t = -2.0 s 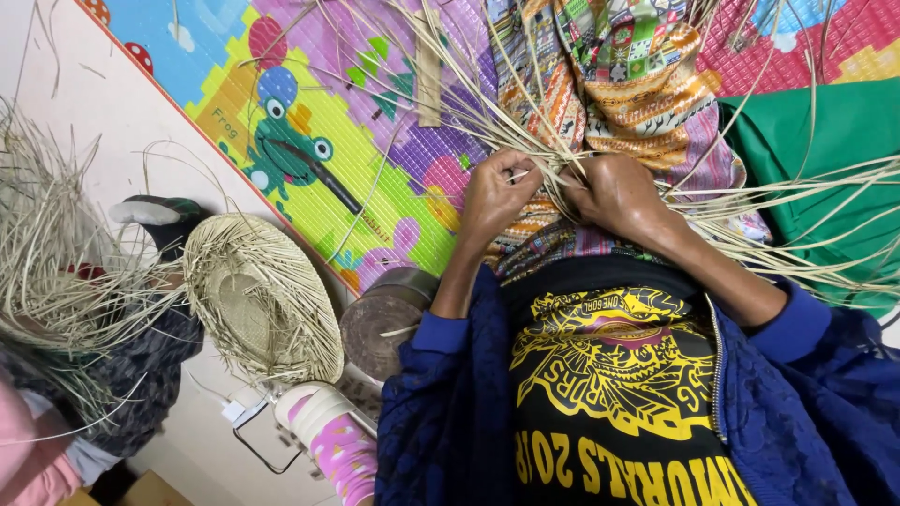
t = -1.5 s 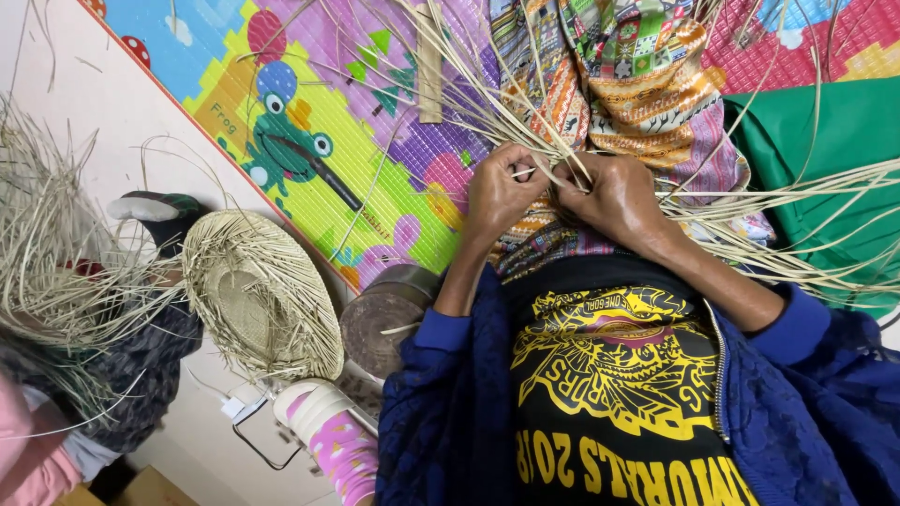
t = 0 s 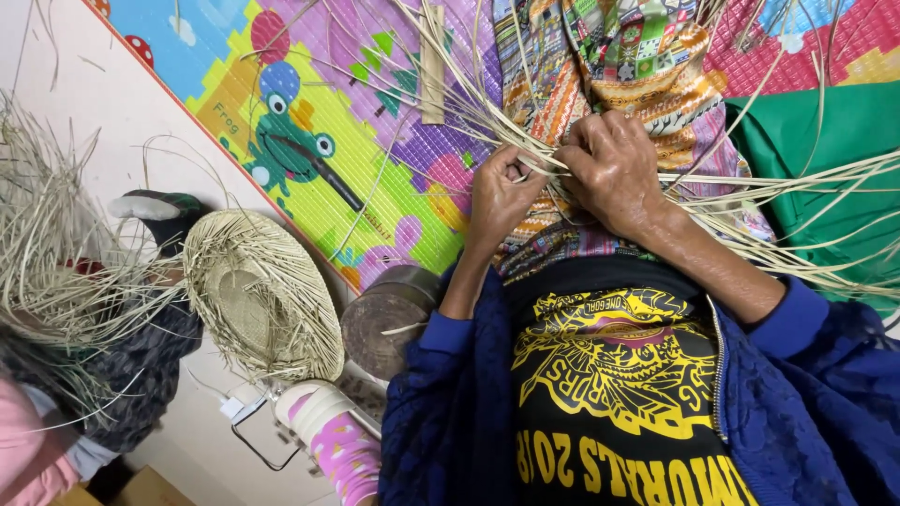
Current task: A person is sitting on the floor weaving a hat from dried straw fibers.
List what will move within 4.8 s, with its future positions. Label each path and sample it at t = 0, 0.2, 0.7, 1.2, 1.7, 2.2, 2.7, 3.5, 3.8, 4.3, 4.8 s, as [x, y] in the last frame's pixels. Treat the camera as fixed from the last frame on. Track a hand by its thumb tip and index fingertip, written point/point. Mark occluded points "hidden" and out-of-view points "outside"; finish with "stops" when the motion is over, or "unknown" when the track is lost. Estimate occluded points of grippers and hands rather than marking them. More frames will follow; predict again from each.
bundle of dried straw fibers with a woven center: [553, 164] [553, 164] [555, 162] [550, 163] [547, 167] [546, 169] [546, 165] [548, 152] [546, 146] [543, 150] [539, 151]
left hand: [549, 175]/[547, 168] [546, 171]/[543, 165] [550, 162]/[546, 166] [545, 165]/[540, 170] [539, 167]/[532, 173] [408, 95]/[409, 98] [507, 178]/[503, 174] [540, 161]/[535, 163] stops
right hand: [570, 162]/[565, 159] [566, 175]/[572, 168] [569, 181]/[567, 166] [885, 6]/[885, 15] [547, 193]/[563, 180] [559, 184]/[562, 188] [556, 180]/[559, 180] [556, 161]/[555, 160] [557, 176]/[558, 168] [562, 159]/[550, 154] [556, 149]/[539, 144]

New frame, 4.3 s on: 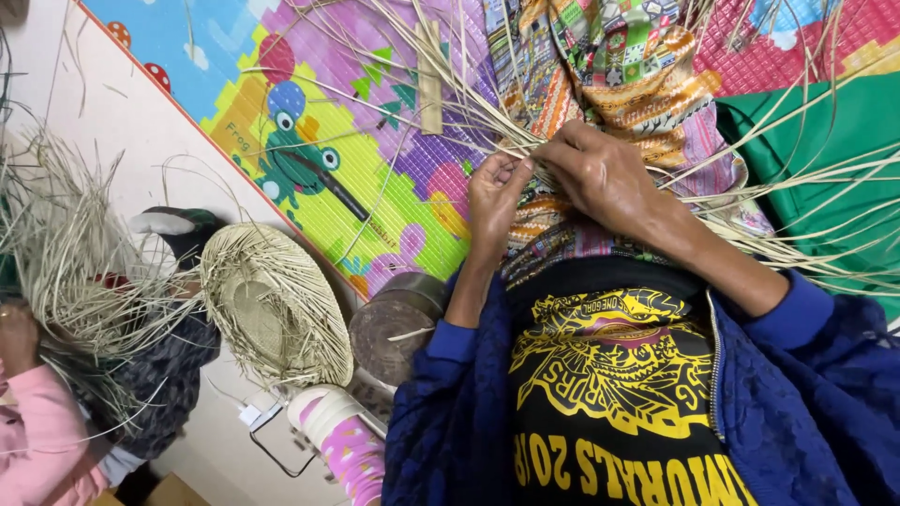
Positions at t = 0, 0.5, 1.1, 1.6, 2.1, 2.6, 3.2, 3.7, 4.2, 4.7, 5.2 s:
left hand: [533, 160]/[528, 163] [531, 162]/[530, 162] [541, 166]/[531, 169] [540, 161]/[532, 154] [533, 166]/[526, 170] [531, 175]/[512, 179] [527, 165]/[510, 155] [524, 171]/[515, 161] [525, 173]/[521, 169] stops
right hand: [554, 160]/[542, 155] [548, 151]/[531, 146] [545, 156]/[544, 152] [441, 298]/[431, 291] [543, 153]/[538, 149] [538, 152]/[535, 155] [546, 153]/[539, 156] [554, 158]/[546, 138] [556, 164]/[544, 151] [553, 160]/[546, 148] [549, 160]/[550, 149]

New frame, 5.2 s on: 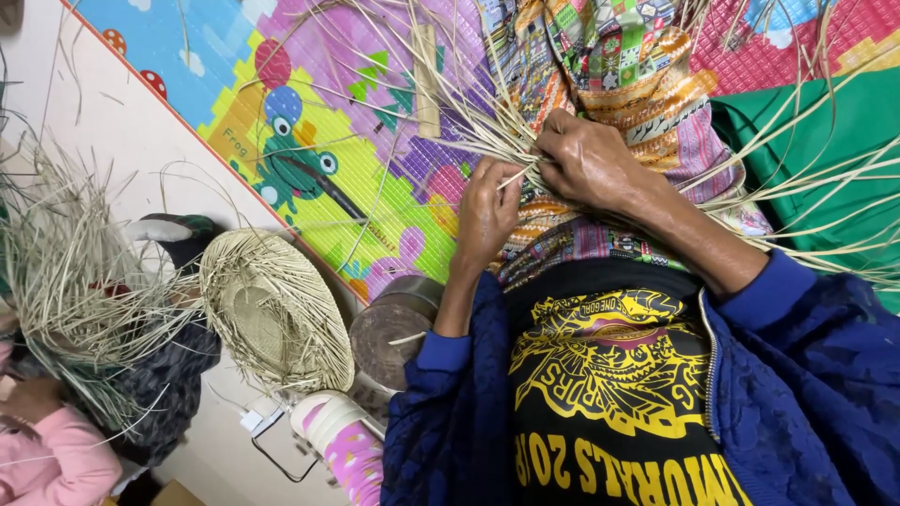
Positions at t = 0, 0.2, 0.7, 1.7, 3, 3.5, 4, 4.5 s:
left hand: [516, 181]/[520, 174] [524, 178]/[523, 172] [525, 176]/[521, 168] [527, 174]/[522, 169] [531, 172]/[532, 164] stops
right hand: [546, 164]/[547, 154] [548, 160]/[547, 151] [525, 156]/[529, 150] [532, 154]/[532, 148] [548, 172]/[550, 174] [547, 174]/[554, 176] [546, 179]/[560, 180] [536, 160]/[545, 166]

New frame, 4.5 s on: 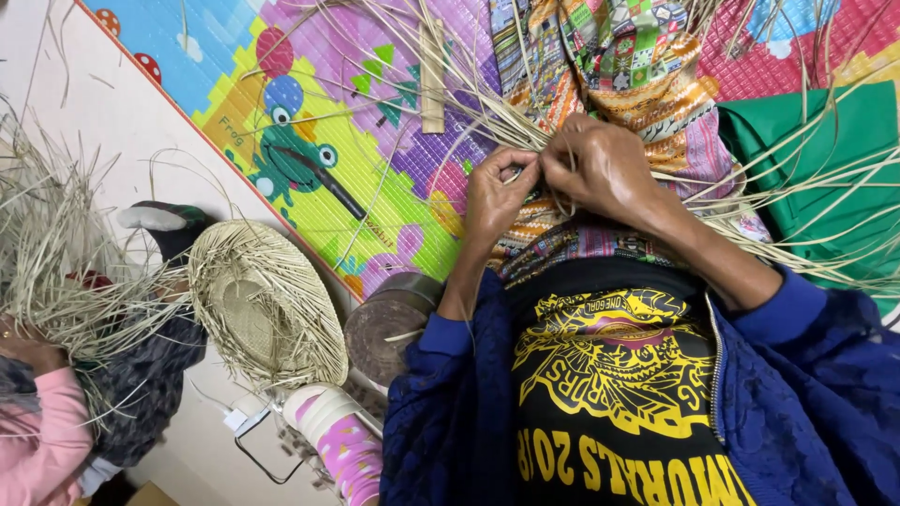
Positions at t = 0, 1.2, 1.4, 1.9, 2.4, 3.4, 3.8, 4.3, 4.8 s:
right hand: [546, 159]/[554, 166] [551, 180]/[552, 179] [557, 195]/[557, 188] [568, 172]/[564, 166] [567, 185]/[572, 179] [573, 156]/[577, 151] [565, 164]/[554, 147] [556, 166]/[558, 151] [546, 171]/[557, 156]

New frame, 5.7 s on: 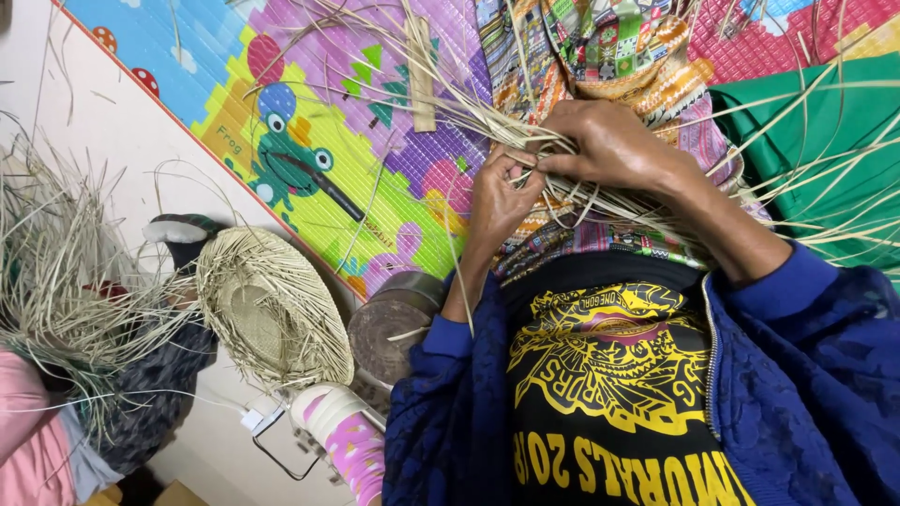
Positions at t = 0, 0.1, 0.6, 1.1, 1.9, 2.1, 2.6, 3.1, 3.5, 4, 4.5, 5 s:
bundle of dried straw fibers with a woven center: [537, 155] [536, 149] [536, 150] [546, 158] [531, 139] [536, 140] [533, 141] [532, 146] [531, 142] [527, 146] [529, 139] [529, 137]
left hand: [547, 174]/[538, 168] [539, 174]/[535, 169] [546, 173]/[544, 173] [544, 175]/[541, 178] [521, 151]/[523, 147] [522, 151]/[521, 149] [523, 150]/[524, 150] [388, 50]/[385, 48] [435, 142]/[439, 144] [519, 173]/[516, 154] [524, 154]/[519, 139] [521, 148]/[512, 138]
right hand: [547, 166]/[543, 151] [540, 159]/[531, 137] [535, 152]/[538, 148] [580, 48]/[588, 19] [548, 146]/[545, 141] [550, 138]/[547, 136] [535, 166]/[544, 150] [544, 167]/[545, 157] [541, 155]/[546, 155] stops

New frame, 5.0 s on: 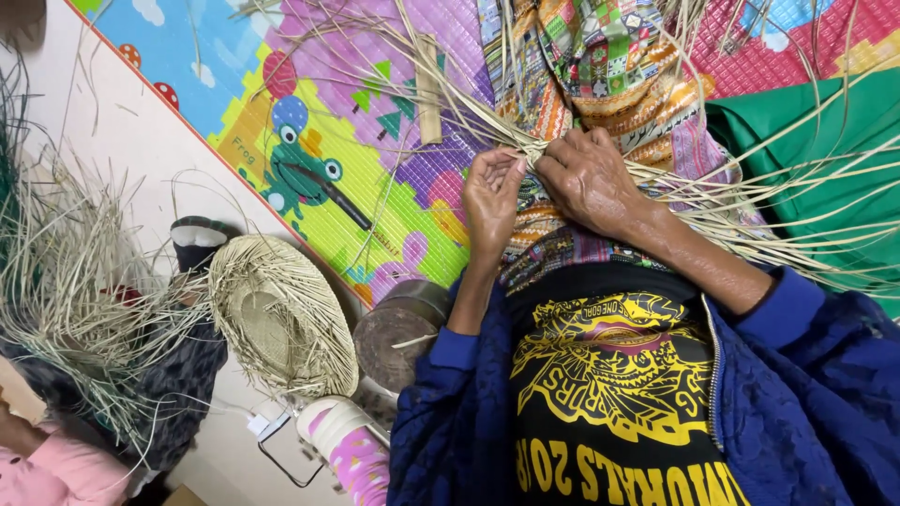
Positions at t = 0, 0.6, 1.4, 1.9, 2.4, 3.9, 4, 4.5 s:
left hand: [524, 163]/[515, 152] [520, 161]/[519, 161] [536, 158]/[528, 157] [537, 154]/[530, 148] [541, 156]/[534, 156] [547, 162]/[540, 153] stops
right hand: [542, 169]/[546, 170] [615, 217]/[610, 215] [569, 144]/[566, 147] [552, 142]/[549, 142] [547, 147]/[546, 141] [556, 155]/[546, 150] [556, 155]/[541, 150] [559, 155]/[552, 149]

